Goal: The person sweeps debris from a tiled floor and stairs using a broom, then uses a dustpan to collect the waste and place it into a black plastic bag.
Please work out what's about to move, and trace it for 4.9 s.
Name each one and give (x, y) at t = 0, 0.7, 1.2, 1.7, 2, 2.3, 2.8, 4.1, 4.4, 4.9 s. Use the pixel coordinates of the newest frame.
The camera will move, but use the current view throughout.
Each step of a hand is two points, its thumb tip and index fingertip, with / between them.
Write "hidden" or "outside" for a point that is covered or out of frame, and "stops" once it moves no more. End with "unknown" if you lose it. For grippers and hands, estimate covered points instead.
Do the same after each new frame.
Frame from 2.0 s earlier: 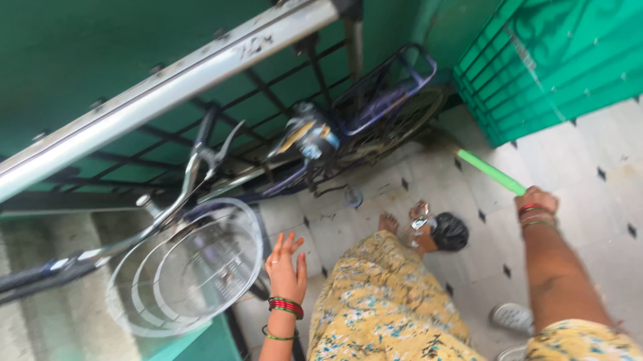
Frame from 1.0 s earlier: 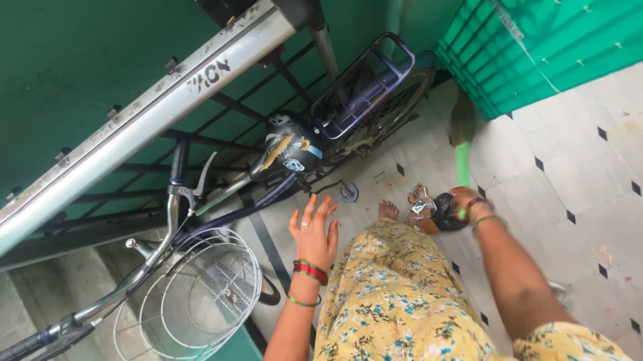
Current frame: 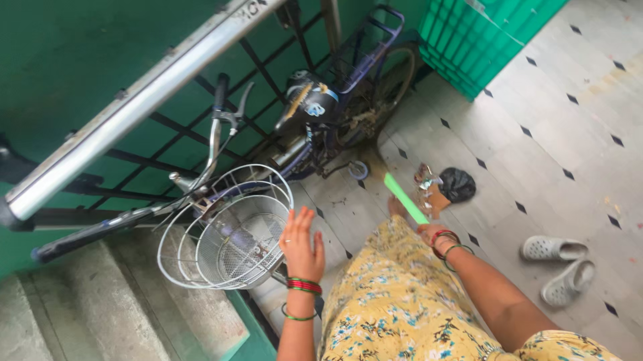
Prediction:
grass broom with green handle: (393, 186) (398, 221) (456, 242) (460, 286) (447, 271) (407, 331) (425, 273) outside (435, 346) outside
pile of cardboard scraps and wrappers: (430, 191) (430, 191) (462, 225) (431, 188) stops
left hand: (317, 234)/(310, 212) (318, 264)/(308, 244) (375, 318)/(368, 298) outside/(363, 350) outside outside outside outside outside outside
right hand: (422, 232)/(415, 227) (444, 264)/(443, 261) (490, 315)/(476, 301) (516, 340)/(511, 334) (499, 343)/(481, 329) outside/(481, 358) (451, 331)/(456, 327) outside outside outside

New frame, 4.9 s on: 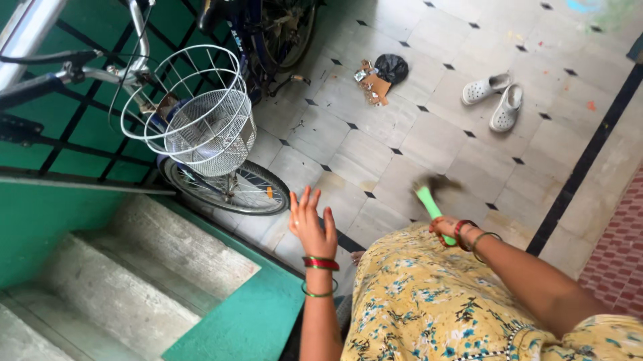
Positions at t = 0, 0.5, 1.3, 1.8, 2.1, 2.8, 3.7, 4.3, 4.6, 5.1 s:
grass broom with green handle: (427, 198) (449, 217) (518, 284) (590, 275) (591, 301) (593, 226) outside (640, 67) outside (622, 45)
left hand: (327, 209)/(318, 191) (346, 249)/(333, 233) (484, 302)/(492, 277) (538, 313)/(552, 285) (551, 298)/(569, 271) (622, 184)/outside (599, 101)/(602, 69) outside outside outside
right hand: (429, 232)/(425, 229) (441, 249)/(440, 247) (489, 304)/(481, 295) (559, 342)/(551, 334) (547, 317)/(541, 313) (563, 254)/(554, 245) (637, 219)/(629, 227) outside outside outside/(641, 94)

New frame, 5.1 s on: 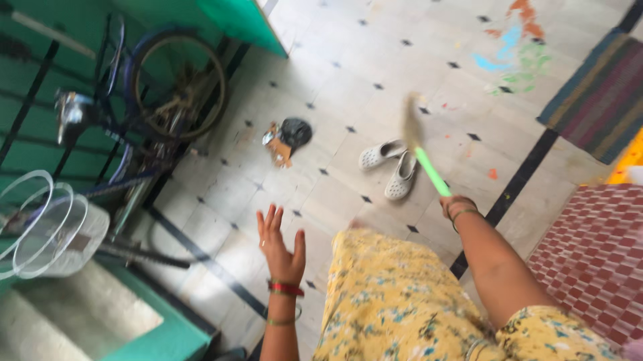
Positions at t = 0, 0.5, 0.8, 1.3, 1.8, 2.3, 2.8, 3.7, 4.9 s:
grass broom with green handle: (421, 155) (465, 97) (491, 112) (376, 89) (474, 12) (416, 15) (351, 66) (305, 39) (274, 53)
left hand: (300, 230)/(281, 208) (285, 157)/(258, 135) (279, 160)/(248, 142) (333, 150)/(305, 138) (343, 145)/(314, 138) (355, 139)/(325, 136) (339, 122)/(311, 119) (232, 48)/(201, 47) (316, 41)/(304, 57)
right hand: (434, 202)/(440, 206) (481, 162)/(489, 159) (467, 118)/(470, 119) (436, 103)/(431, 105) (505, 49)/(499, 54) (429, 41)/(429, 46) (424, 47)/(420, 52) outside/(362, 10) outside

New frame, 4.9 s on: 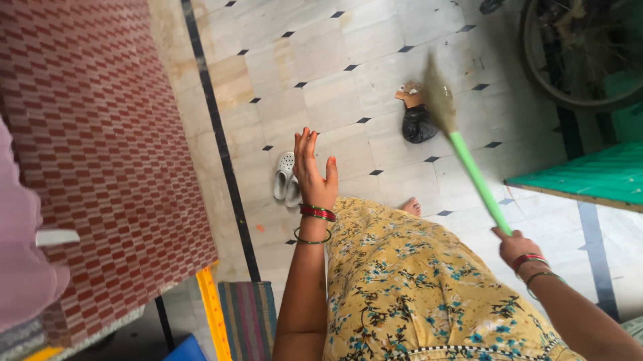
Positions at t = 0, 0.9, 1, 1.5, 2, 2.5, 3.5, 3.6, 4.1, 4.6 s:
grass broom with green handle: (458, 145) (333, 157) (323, 161) (377, 125) (329, 145) (418, 92) (409, 125) (406, 134) (374, 106) (410, 163)
black plastic bag: (419, 124) (419, 124) (419, 124) (419, 124) (419, 124) (419, 124) (419, 124) (419, 124) (419, 124) (400, 156)
pile of cardboard scraps and wrappers: (412, 95) (412, 95) (412, 95) (412, 95) (412, 95) (412, 95) (436, 110) (436, 120) (426, 143) (434, 153)
left hand: (331, 158)/(314, 132) (248, 211)/(220, 194) (244, 210)/(217, 194) (230, 226)/(204, 211) (260, 205)/(235, 185) (282, 190)/(264, 168) (248, 112)/(238, 81) (247, 111)/(238, 80) (253, 118)/(250, 87) (252, 130)/(259, 97)
right hand: (505, 241)/(490, 226) (395, 210)/(384, 205) (380, 198)/(371, 193) (385, 181)/(376, 172) (368, 189)/(367, 188) (411, 147)/(404, 141) (378, 170)/(377, 163) (371, 173)/(372, 165) (350, 167)/(349, 159) (378, 205)/(380, 198)

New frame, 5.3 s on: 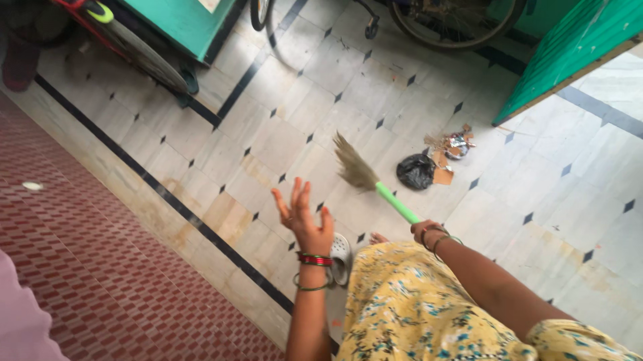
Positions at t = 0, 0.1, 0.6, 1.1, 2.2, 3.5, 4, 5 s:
grass broom with green handle: (382, 189) (397, 183) (483, 189) (459, 188) (408, 229) (415, 269) (569, 221) (633, 234)
black plastic bag: (416, 171) (416, 171) (475, 195) (535, 246) (535, 246) (535, 246) (614, 260) outside
pile of cardboard scraps and wrappers: (449, 151) (449, 151) (505, 163) (539, 205) (539, 205) (539, 205) (596, 205) outside
left hand: (323, 208)/(307, 184) (325, 218)/(310, 193) (388, 230)/(382, 205) (426, 270)/(420, 247) (387, 322)/(381, 304) (391, 308)/(399, 291) (451, 303)/(461, 284) (577, 285)/(608, 260)
right hand: (416, 230)/(414, 227) (426, 229)/(423, 227) (490, 247)/(480, 238) (475, 259)/(463, 251) (445, 299)/(434, 289) (464, 326)/(467, 323) (574, 279)/(576, 285) outside

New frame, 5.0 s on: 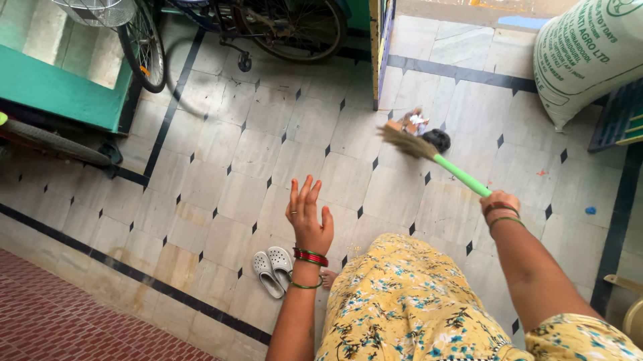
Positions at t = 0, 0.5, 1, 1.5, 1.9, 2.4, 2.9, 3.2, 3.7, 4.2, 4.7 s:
grass broom with green handle: (442, 161) (431, 182) (466, 153) (467, 90) (477, 123) (532, 52) (531, 90) (523, 160) (569, 80) (574, 159) (562, 51)
black plastic bag: (435, 141) (458, 108) (458, 108) (479, 47) (499, 10) (508, 27) (502, 22) stops
pile of cardboard scraps and wrappers: (412, 123) (431, 93) (431, 93) (464, 5) outside (467, 34) (445, 52) stops
left hand: (324, 209)/(319, 182) (341, 190)/(338, 165) (348, 168)/(345, 140) (382, 76)/(384, 45) (404, 52)/(406, 19) (459, 75)/(458, 44) (520, 62)/(521, 24) (499, 85)/(499, 52) (473, 183)/(466, 158) (476, 184)/(473, 160) (505, 115)/(502, 85)
right hand: (486, 205)/(487, 202) (478, 243)/(489, 243) (534, 192)/(530, 188) (501, 129)/(508, 134) (572, 160)/(555, 156) (603, 75)/(609, 77) outside/(615, 135) outside/(619, 161) outside (573, 187)/(573, 191) (605, 131)/(597, 126)

